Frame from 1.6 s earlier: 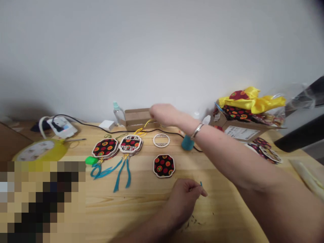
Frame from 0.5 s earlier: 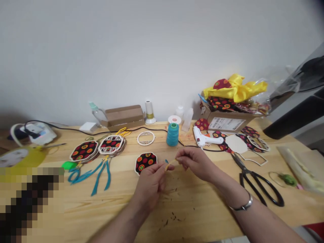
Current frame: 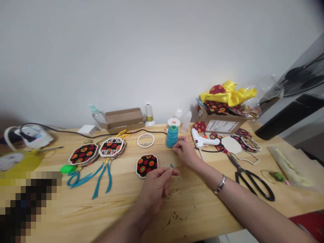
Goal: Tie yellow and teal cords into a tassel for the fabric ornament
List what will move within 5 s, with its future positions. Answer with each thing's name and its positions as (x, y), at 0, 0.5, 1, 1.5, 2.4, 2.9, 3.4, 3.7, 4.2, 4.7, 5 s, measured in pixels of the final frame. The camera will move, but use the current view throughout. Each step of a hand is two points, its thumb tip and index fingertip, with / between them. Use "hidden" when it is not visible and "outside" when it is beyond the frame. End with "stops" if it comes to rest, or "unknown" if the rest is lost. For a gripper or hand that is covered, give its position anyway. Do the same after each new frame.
teal thread bundle: (172, 166) (170, 166) (165, 160) (167, 162) (171, 166) (169, 163) stops
yellow cord: (177, 159) (171, 158) (173, 163) (172, 164) (174, 169) (172, 168) stops
teal thread spool: (172, 136) (163, 133) stops
left hand: (174, 167)/(178, 174) (173, 166)/(177, 172) (167, 163)/(169, 162) (169, 165)/(172, 165) (175, 168)/(176, 171) (173, 165)/(173, 168) stops
right hand: (175, 148)/(173, 151) (167, 145)/(165, 148) (179, 160)/(177, 163) (179, 159)/(177, 163) (179, 160)/(178, 162) (177, 164)/(173, 167) (173, 166)/(172, 168) stops

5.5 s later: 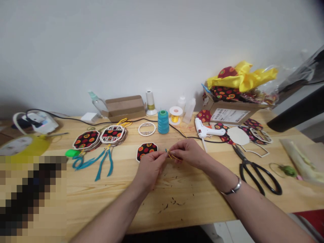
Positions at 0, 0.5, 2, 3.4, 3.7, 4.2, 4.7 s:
teal thread bundle: (166, 151) (166, 150) (164, 150) (164, 150) (164, 151) (160, 147) (159, 146)
left hand: (171, 151)/(172, 155) (170, 151)/(172, 155) (168, 150)/(170, 153) (169, 153)/(171, 152) (169, 152)/(170, 153) (165, 148)/(166, 148) (163, 148)/(165, 147)
right hand: (171, 154)/(168, 156) (171, 154)/(168, 155) (171, 152)/(166, 154) (171, 154)/(170, 160) (171, 155)/(170, 160) (180, 150)/(178, 151) (256, 177)/(255, 174)

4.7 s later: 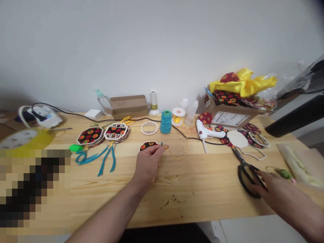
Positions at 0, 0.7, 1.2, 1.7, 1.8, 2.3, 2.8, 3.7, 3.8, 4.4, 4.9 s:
black scissors: (248, 173) (243, 177) (198, 165) (197, 162) (197, 162) (196, 161) (226, 166) (240, 165) stops
teal thread bundle: (162, 144) (163, 145) (168, 147) (170, 149) (170, 150) (171, 149) (165, 146) (166, 147) (165, 146) (168, 148) (168, 148)
yellow cord: (175, 156) (175, 156) (176, 154) (176, 153) (176, 153) (176, 153) (174, 156) (171, 151) (170, 150) (173, 153) (172, 152)
left hand: (167, 146)/(168, 146) (166, 147)/(169, 145) (168, 151)/(172, 149) (169, 153)/(174, 150) (169, 154)/(175, 151) (170, 154)/(175, 152) (168, 148)/(170, 148) (170, 148)/(172, 149) (170, 148)/(171, 149) (173, 149)/(173, 152) (172, 149)/(172, 152)
right hand: (253, 179)/(253, 176) (243, 182)/(240, 170) (200, 173)/(203, 161) (195, 168)/(203, 160) (196, 168)/(203, 160) (196, 167)/(202, 159) (226, 167)/(225, 163) (188, 143)/(184, 145) (181, 145)/(180, 146) (173, 158)/(176, 154) (176, 155)/(174, 154)

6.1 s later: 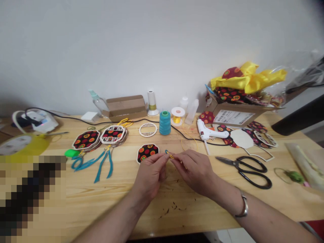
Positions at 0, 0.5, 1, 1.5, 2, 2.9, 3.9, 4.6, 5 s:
teal thread bundle: (167, 152) (169, 154) (170, 154) (170, 154) (174, 158) (178, 162) hidden hidden (164, 187)
yellow cord: (172, 156) (174, 155) (175, 155) (175, 156) (177, 158) (179, 160) (178, 160) stops
left hand: (171, 153)/(171, 160) (172, 156)/(175, 158) (172, 156)/(177, 157) (173, 157)/(176, 157) (176, 160)/(182, 163) (179, 163)/(182, 170) (178, 161)/(180, 163) (177, 163)/(181, 170) (177, 160)/(179, 167)
right hand: (176, 161)/(174, 159) (181, 153)/(179, 157) (180, 153)/(181, 160) (179, 154)/(179, 159) (180, 155)/(178, 161) (180, 155)/(180, 159) (181, 157)/(180, 161) stops

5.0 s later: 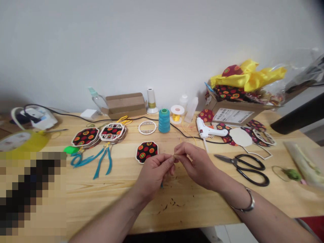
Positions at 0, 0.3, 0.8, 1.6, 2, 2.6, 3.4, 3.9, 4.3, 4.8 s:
right hand: (179, 156)/(178, 159) (179, 150)/(176, 153) (178, 149)/(180, 160) (177, 153)/(176, 156) (176, 154)/(177, 158) (175, 154)/(175, 156) (176, 154)/(176, 154) (174, 157)/(177, 158) stops

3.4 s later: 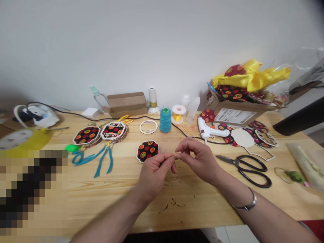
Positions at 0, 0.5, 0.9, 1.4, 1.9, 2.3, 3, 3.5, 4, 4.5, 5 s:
left hand: (174, 158)/(178, 166) (176, 159)/(179, 167) (176, 160)/(181, 161) (175, 159)/(178, 167) (175, 158)/(177, 167) (175, 158)/(178, 165) (175, 159)/(178, 165) (176, 160)/(179, 166) (172, 165)/(178, 158) (174, 159)/(177, 162) (173, 157)/(175, 164)

